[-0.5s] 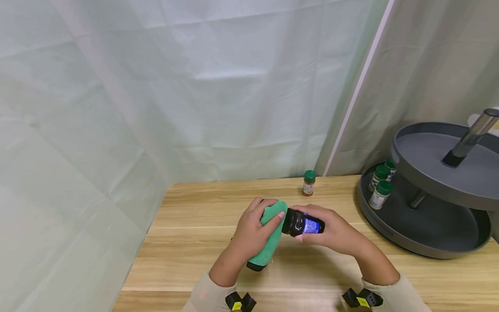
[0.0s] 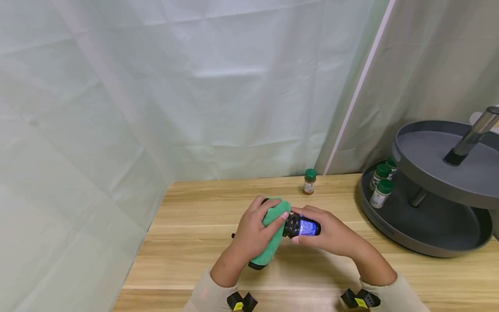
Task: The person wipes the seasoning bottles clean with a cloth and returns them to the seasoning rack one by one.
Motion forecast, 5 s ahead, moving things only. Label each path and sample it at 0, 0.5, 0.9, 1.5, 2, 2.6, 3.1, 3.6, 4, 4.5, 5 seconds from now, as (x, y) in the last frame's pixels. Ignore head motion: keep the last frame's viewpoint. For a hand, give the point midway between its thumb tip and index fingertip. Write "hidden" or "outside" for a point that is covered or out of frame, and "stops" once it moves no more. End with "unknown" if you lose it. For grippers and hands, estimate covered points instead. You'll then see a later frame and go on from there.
green cloth with black trim: (272, 235) (276, 233) (276, 234) (274, 236) (268, 238) (269, 239) (276, 225) (277, 230) (276, 235) (269, 237) (271, 235)
black jar with blue label: (302, 226) (308, 214) (310, 210) (306, 216) (304, 229) (301, 232) (305, 217) (306, 213) (304, 214) (301, 223) (301, 222)
right hand: (283, 225) (287, 212) (295, 206) (298, 212) (292, 225) (285, 234) (286, 217) (292, 205) (293, 207) (287, 218) (283, 222)

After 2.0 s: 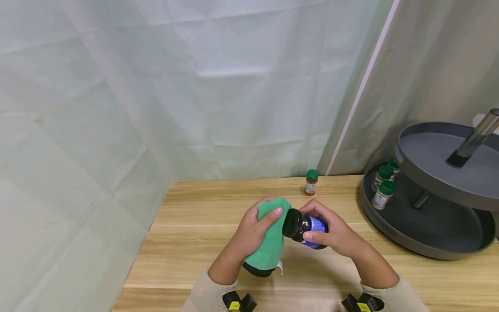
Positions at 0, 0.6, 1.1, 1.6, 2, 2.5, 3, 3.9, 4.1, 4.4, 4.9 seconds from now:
green cloth with black trim: (270, 238) (271, 239) (278, 225) (279, 230) (278, 235) (271, 237) (273, 235) (280, 236) (284, 237) stops
black jar with blue label: (306, 229) (303, 233) (307, 218) (308, 213) (306, 215) (303, 223) (303, 222) (305, 211) stops
left hand: (274, 207) (282, 218) (285, 215) (279, 204) (274, 201) (274, 203) (277, 206) (276, 207) (279, 208) (280, 207) (276, 205)
right hand: (294, 226) (287, 235) (288, 217) (294, 205) (295, 207) (289, 218) (285, 222) (296, 199) (299, 197) stops

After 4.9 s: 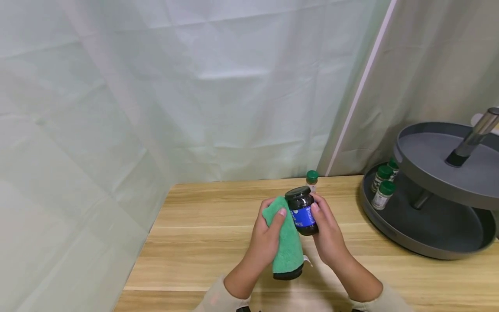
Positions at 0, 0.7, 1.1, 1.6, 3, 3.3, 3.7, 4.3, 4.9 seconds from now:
left hand: (276, 205) (284, 211) (275, 205) (278, 208) (278, 207) (280, 208) (285, 212) (279, 207) (278, 207)

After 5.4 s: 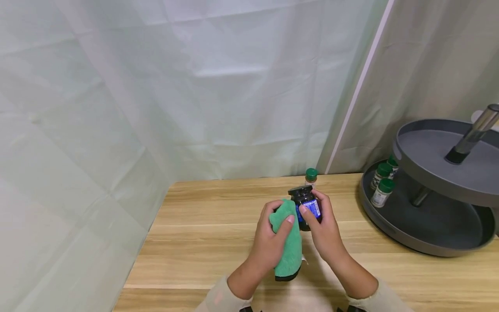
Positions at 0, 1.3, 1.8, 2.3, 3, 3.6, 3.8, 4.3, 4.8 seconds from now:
left hand: (282, 210) (278, 206) (279, 207) (274, 205) (286, 214) (273, 204) (273, 204) (285, 211) (280, 208)
right hand: (299, 199) (295, 200) (299, 198) (290, 205) (299, 198) (295, 200) (293, 203) (301, 198) (301, 196)

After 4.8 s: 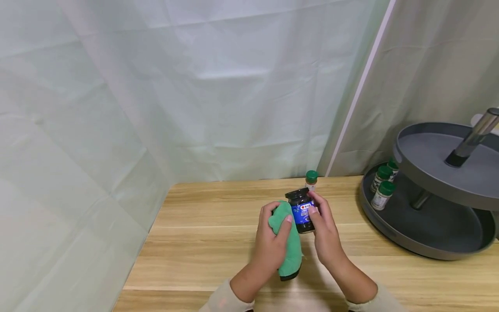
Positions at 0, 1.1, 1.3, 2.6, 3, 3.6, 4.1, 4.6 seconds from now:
green cloth with black trim: (291, 243) (294, 241) (292, 241) (295, 244) (296, 253) (289, 243) (293, 247) (299, 256)
black jar with blue label: (302, 211) (305, 211) (303, 210) (312, 206) (319, 206) (312, 206) (319, 205) (318, 205)
left hand: (280, 210) (289, 217) (285, 213) (291, 217) (289, 218) (278, 208) (284, 213) (293, 222)

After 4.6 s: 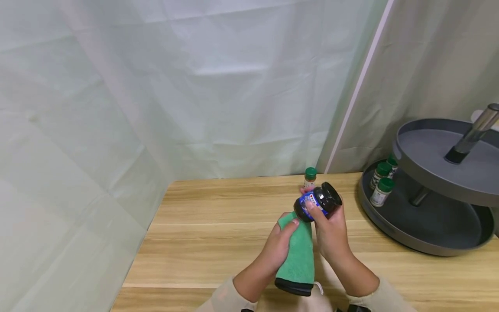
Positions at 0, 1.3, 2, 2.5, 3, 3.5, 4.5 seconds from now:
green cloth with black trim: (298, 253) (297, 253) (290, 245) (292, 247) (298, 253) (291, 244) (294, 247)
left hand: (292, 220) (293, 218) (280, 209) (285, 212) (292, 219) (280, 209) (284, 212)

